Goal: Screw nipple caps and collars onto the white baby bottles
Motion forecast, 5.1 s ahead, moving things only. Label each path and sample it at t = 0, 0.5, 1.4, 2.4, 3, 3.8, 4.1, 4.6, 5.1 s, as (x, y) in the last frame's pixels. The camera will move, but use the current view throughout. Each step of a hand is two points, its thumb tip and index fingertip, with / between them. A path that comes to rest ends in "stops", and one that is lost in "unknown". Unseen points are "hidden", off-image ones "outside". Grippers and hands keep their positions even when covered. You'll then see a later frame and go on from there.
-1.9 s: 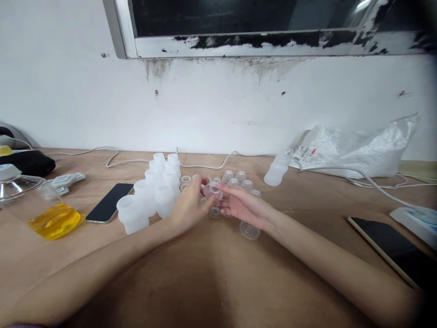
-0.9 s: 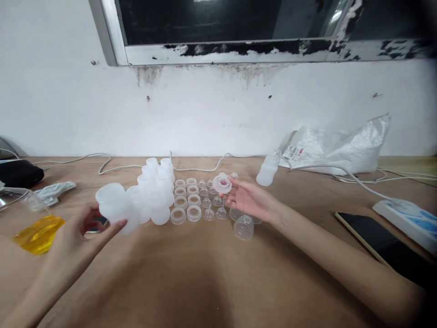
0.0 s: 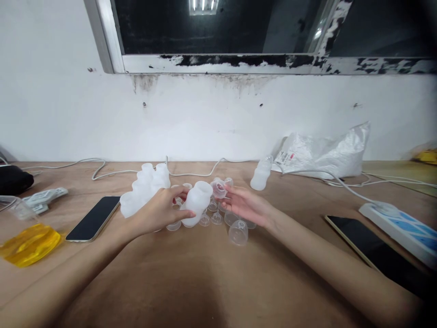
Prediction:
white baby bottle: (196, 203) (196, 199) (197, 198) (196, 194) (195, 189) (194, 189) stops
left hand: (194, 213)/(196, 200) (196, 210)/(199, 197) (198, 209)/(201, 189) (191, 202)/(201, 187) (194, 201)/(197, 181) (189, 203)/(193, 170) (186, 188)/(189, 167) (190, 193)/(192, 174) (191, 201)/(194, 179)
right hand: (222, 185)/(218, 186) (220, 195)/(215, 180) (218, 199)/(217, 183) (221, 204)/(218, 187) (221, 202)/(221, 181) (219, 200)/(218, 185) (216, 204)/(217, 186) stops

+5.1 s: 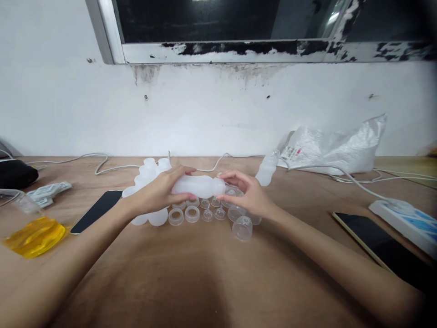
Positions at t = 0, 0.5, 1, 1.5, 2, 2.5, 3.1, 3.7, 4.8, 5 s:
clear collar with nipple: (221, 188) (218, 192) (219, 192) (221, 189) (212, 186) (204, 173) (212, 180) (218, 182) (274, 143) (288, 154)
white baby bottle: (196, 187) (195, 192) (195, 191) (198, 190) (190, 190) (185, 184) (191, 188) (195, 191) (244, 154) (274, 167)
clear dome cap: (242, 229) (242, 229) (242, 229) (242, 229) (242, 229) (234, 165) (226, 179) (227, 181) (287, 139) (297, 149)
left hand: (195, 196)/(198, 174) (195, 205)/(200, 184) (194, 201)/(198, 183) (195, 199)/(194, 183) (191, 200)/(186, 185) (188, 192)/(185, 171) (193, 196)/(193, 174) (195, 200)/(200, 177) (206, 217)/(200, 178) (208, 240)/(221, 221)
right hand: (218, 200)/(219, 181) (216, 205)/(214, 185) (216, 204)/(216, 186) (221, 201)/(220, 173) (241, 234)/(234, 223) (242, 167)/(239, 156) (230, 185)/(226, 170) (228, 189)/(221, 170) (278, 148)/(278, 129) (288, 150)/(294, 147)

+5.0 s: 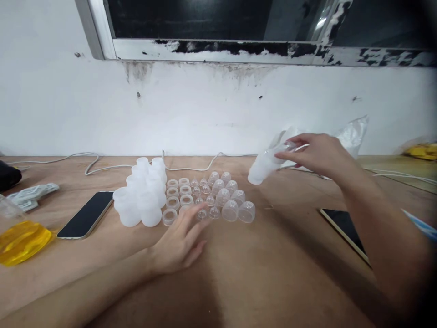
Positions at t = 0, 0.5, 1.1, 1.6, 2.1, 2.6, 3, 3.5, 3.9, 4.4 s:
clear collar with nipple: (279, 153) (276, 163) (275, 164) stops
white baby bottle: (266, 166) (269, 179) (268, 179) (263, 180) stops
clear dome cap: (287, 148) (280, 158) (279, 159) (275, 157) stops
left hand: (202, 239)/(214, 220) (202, 246)/(217, 232) (203, 247)/(217, 234) (196, 277)/(204, 224) unknown
right hand: (278, 148)/(285, 146) (271, 165)/(281, 166) (270, 167)/(277, 159) (232, 200)/(228, 164) (212, 272)/(198, 234) (212, 272)/(198, 235) (213, 272)/(199, 235) (216, 244)/(206, 224) (202, 217)/(205, 206) (202, 213)/(199, 210)

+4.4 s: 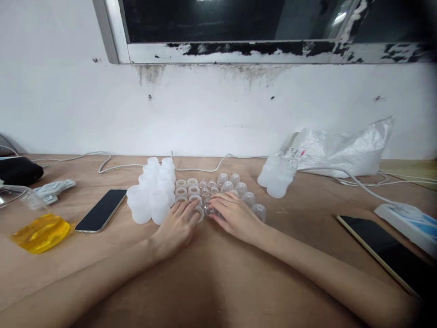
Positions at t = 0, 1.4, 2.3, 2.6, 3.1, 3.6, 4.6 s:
translucent screw collar: (197, 214) (201, 190) (210, 194) (209, 193) (212, 194) (209, 190) (209, 191)
clear silicone nipple: (210, 210) (219, 189) (213, 194) stops
left hand: (195, 220)/(198, 216) (197, 186)/(204, 187) (212, 196)/(214, 187) (211, 192)/(211, 192) (211, 188)/(211, 192) (210, 189)/(209, 189) (209, 196)/(204, 194)
right hand: (212, 213)/(208, 211) (219, 193)/(216, 186) (214, 194)/(210, 183) (209, 191)/(209, 189) (210, 187)/(211, 189) (210, 191)/(213, 186) (211, 193)/(214, 189)

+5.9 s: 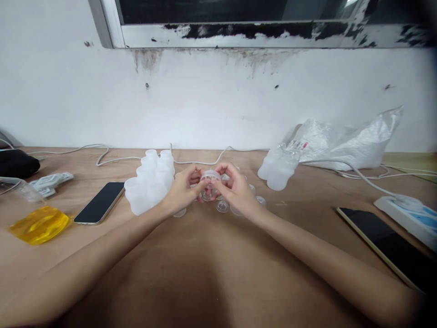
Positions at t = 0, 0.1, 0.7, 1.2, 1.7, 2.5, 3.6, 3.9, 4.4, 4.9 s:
translucent screw collar: (210, 177) (211, 177) (209, 178) (212, 182) (222, 187) (225, 178) (220, 182) (215, 188) (217, 188) (220, 185)
clear silicone nipple: (210, 179) (210, 179) (209, 173) (212, 181) (222, 184) (226, 175) (227, 178) (222, 185) (224, 186) (227, 182)
white baby bottle: (137, 196) (137, 196) (137, 196) (137, 196) (140, 187) (171, 179) (197, 196) (194, 200) (197, 199) (200, 192)
left hand: (213, 181)/(206, 180) (212, 182)/(206, 179) (207, 179)/(203, 179) (206, 185)/(209, 173) (166, 198)/(153, 177) (177, 188)/(171, 167) (210, 201)/(211, 183) (210, 200)/(204, 188) (211, 202)/(209, 195) (206, 204)/(205, 180)
right hand: (209, 180)/(216, 175) (209, 181)/(218, 174) (206, 184)/(216, 177) (215, 181)/(213, 181) (226, 186)/(223, 187) (230, 180)/(224, 177) (224, 188)/(218, 175) (217, 196)/(213, 179) (219, 197)/(214, 177) (221, 193)/(218, 176)

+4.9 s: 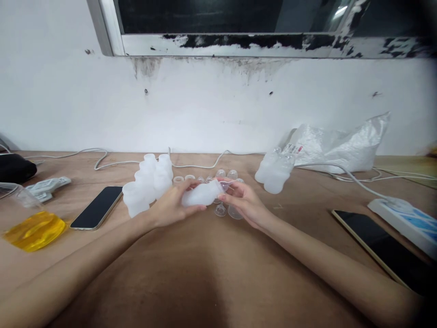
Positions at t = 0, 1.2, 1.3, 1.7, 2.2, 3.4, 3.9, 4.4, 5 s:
translucent screw collar: (217, 189) (223, 182) (223, 182) (225, 180) (224, 183) (225, 185) (223, 180) (205, 193) (206, 195)
clear silicone nipple: (224, 186) (231, 180) (231, 180) (233, 178) (232, 182) (232, 182) (231, 176) (213, 188) (214, 189)
white baby bottle: (197, 196) (199, 188) (199, 187) (201, 187) (199, 185) (201, 191) (200, 189) (184, 208) (185, 210)
clear dome cap: hidden hidden hidden hidden hidden (253, 213) (253, 213) (253, 213) (258, 201)
left hand: (204, 207)/(202, 183) (193, 190)/(195, 179) (197, 196)/(194, 175) (195, 191)/(197, 178) (191, 184)/(193, 175) (198, 203)/(196, 184) (200, 201)/(195, 186) (177, 210)/(183, 204) (178, 210)/(185, 204)
right hand: (218, 197)/(215, 180) (223, 190)/(221, 174) (223, 189)/(221, 174) (225, 187)/(223, 174) (223, 190)/(221, 173) (223, 193)/(222, 176) (223, 186)/(220, 172) (254, 198)/(250, 184) (261, 202)/(256, 193)

